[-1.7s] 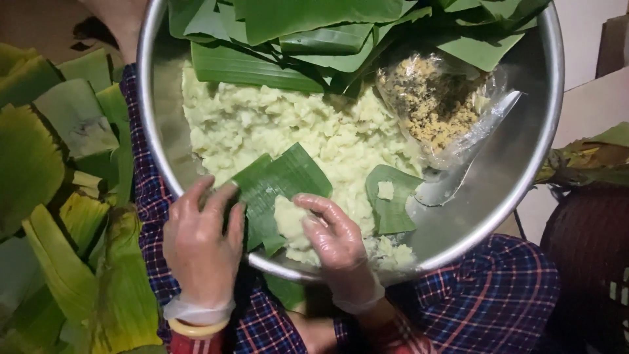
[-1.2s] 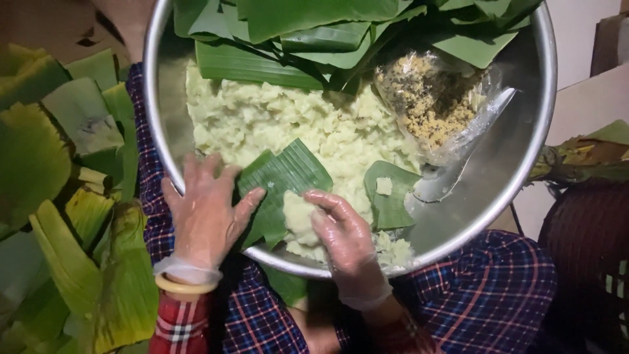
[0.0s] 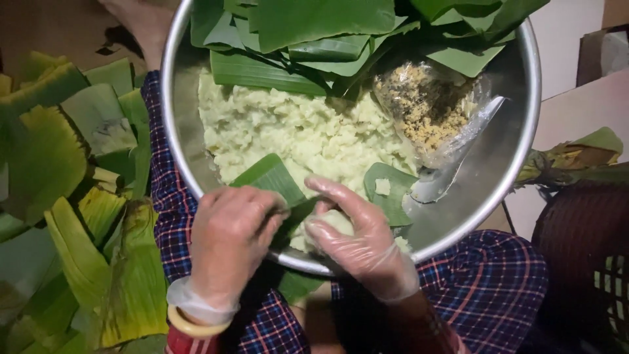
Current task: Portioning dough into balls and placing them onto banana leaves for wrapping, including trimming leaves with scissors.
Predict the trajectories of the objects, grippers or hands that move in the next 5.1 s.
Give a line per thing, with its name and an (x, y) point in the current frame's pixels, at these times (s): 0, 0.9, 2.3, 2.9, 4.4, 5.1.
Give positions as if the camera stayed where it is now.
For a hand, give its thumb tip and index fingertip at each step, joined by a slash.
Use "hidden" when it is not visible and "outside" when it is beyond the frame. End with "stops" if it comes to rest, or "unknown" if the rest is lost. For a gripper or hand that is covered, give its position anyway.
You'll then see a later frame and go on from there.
pale green dough ball: (330, 228) (329, 209) (275, 248) (285, 257) (274, 277) hidden
banana leaf piece: (295, 218) (263, 209) (292, 224) (288, 234) (294, 264) (287, 270)
left hand: (280, 215)/(280, 206) (254, 228)/(245, 213) (246, 228)/(298, 205) (248, 225)/(302, 209) (287, 246)/(283, 215) (288, 258)/(283, 213)
right hand: (311, 227)/(305, 183) (308, 204)/(310, 159) (281, 253)/(273, 245) (300, 257)/(292, 229) (299, 293)/(289, 253) (289, 265)/(281, 239)

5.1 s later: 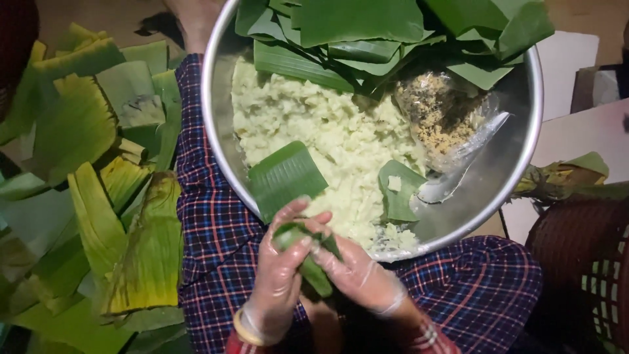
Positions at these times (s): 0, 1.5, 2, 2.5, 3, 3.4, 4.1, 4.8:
banana leaf piece: (308, 254) (258, 267) (240, 260) (167, 283) hidden hidden hidden hidden
small banana leaf piece: (400, 191) (400, 191) (400, 191) (400, 191) (400, 191) (398, 146) (326, 184) (300, 228)
left hand: (312, 241)/(307, 201) (250, 243)/(266, 260) (175, 238)/(203, 248) (120, 282)/(140, 284) (111, 285)/(91, 272) (284, 185)/(257, 151) (284, 171)/(285, 147) (284, 233)/(295, 212)
right hand: (311, 249)/(301, 227) (264, 295)/(254, 240) (268, 277)/(262, 247) (298, 245)/(293, 234) (418, 143)/(398, 135) (432, 149)/(438, 130) (370, 182)/(355, 176) (329, 240)/(333, 196)

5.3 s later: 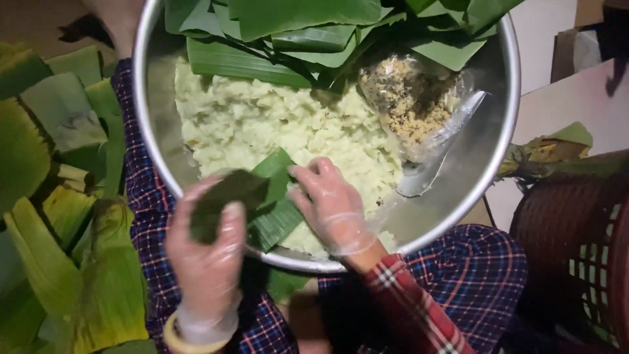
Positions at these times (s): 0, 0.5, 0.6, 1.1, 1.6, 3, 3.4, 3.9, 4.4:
small banana leaf piece: (228, 200) (230, 185) (292, 174) (299, 178) stops
banana leaf piece: (274, 200) (271, 219) stops
pale green dough ball: hidden hidden hidden hidden (323, 232) (343, 242) (344, 247) (346, 243) (347, 240)
left hand: (243, 211)/(225, 178) (235, 193)/(212, 164) (272, 191)/(292, 168) (272, 195)/(257, 164) (255, 188)/(237, 154) (334, 217)/(357, 202) (330, 214)/(359, 207) (340, 218)/(356, 201) (340, 220)/(357, 205)
right hand: (293, 191)/(289, 169) (362, 210)/(353, 186) (363, 211)/(352, 187) (345, 211)/(338, 176) (316, 247)/(315, 220) (330, 254)/(327, 219) (339, 240)/(336, 221) (338, 239)/(333, 204) (334, 234)/(333, 210)

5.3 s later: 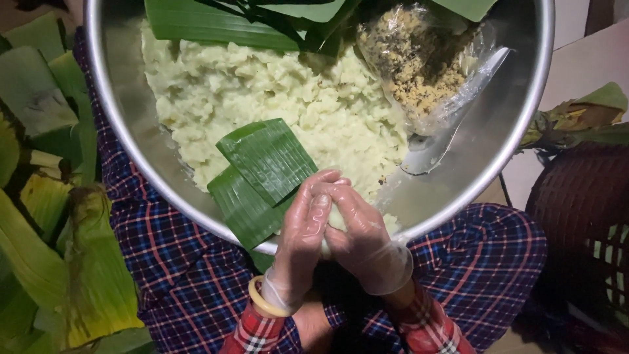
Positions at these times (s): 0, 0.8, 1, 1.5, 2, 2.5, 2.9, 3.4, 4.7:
pale green dough ball: (334, 221) (334, 218) (334, 216) (334, 216) (331, 213) (319, 210) (320, 208) (317, 213) (327, 194)
left hand: (325, 205)/(342, 180) (324, 202)/(340, 177) (323, 203)/(338, 176) (324, 202)/(338, 176) (317, 196)/(340, 172) (293, 184)/(311, 160) (306, 184)/(330, 168) (337, 220)/(336, 166) (333, 213)/(325, 155)
right hand: (318, 212)/(310, 196) (308, 227)/(315, 193) (306, 229)/(314, 194) (307, 227)/(317, 191) (310, 214)/(310, 203) (308, 212)/(319, 173) (322, 226)/(319, 190) (328, 228)/(317, 207) (415, 95)/(422, 96)

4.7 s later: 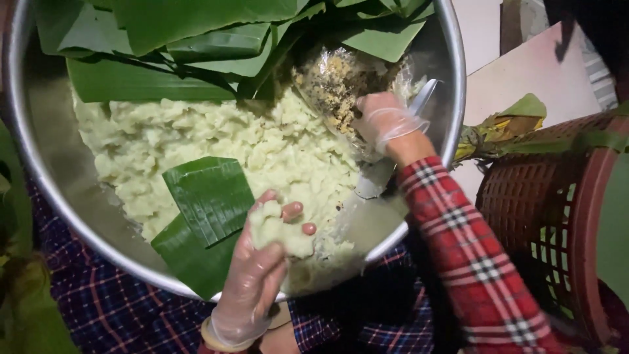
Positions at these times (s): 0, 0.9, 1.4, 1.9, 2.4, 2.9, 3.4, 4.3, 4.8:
pale green dough ball: (278, 231) (268, 210) (278, 216) (281, 233) (270, 234) (265, 231) (266, 227) (264, 223) (267, 227)
left hand: (283, 252)/(275, 191) (242, 207)/(265, 176) (252, 214)/(267, 179) (239, 217)/(264, 177) (253, 225)/(263, 178) (271, 230)/(265, 190) (273, 226)/(264, 192) (264, 227)/(268, 194) (251, 230)/(270, 185)
right hand: (360, 121)/(367, 121) (284, 227)/(273, 205) (282, 216)/(308, 152) (299, 212)/(294, 193) (251, 243)/(252, 231) (284, 248)/(280, 250) (282, 248)/(280, 245) (281, 245)/(276, 244) (258, 250)/(273, 212)

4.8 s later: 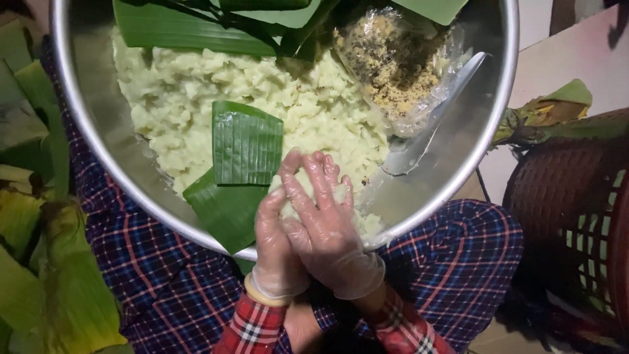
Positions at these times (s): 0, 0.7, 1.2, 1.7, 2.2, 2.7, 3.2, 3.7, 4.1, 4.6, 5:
pale green dough ball: (298, 195) (303, 216) (301, 219) (301, 216) (299, 215) stops
left hand: (282, 196)/(302, 153) (288, 187)/(317, 160) (286, 187)/(315, 162) (285, 188)/(317, 161) (284, 189)/(314, 163) stops
right hand: (287, 217)/(305, 179) (308, 201)/(300, 195) (305, 199)/(297, 194) (303, 203)/(294, 196) (304, 206)/(295, 200) (303, 210)/(294, 204) (303, 212)/(293, 204) (298, 210)/(290, 201) (298, 209)/(290, 201) (295, 208)/(286, 197) (294, 208)/(285, 198)

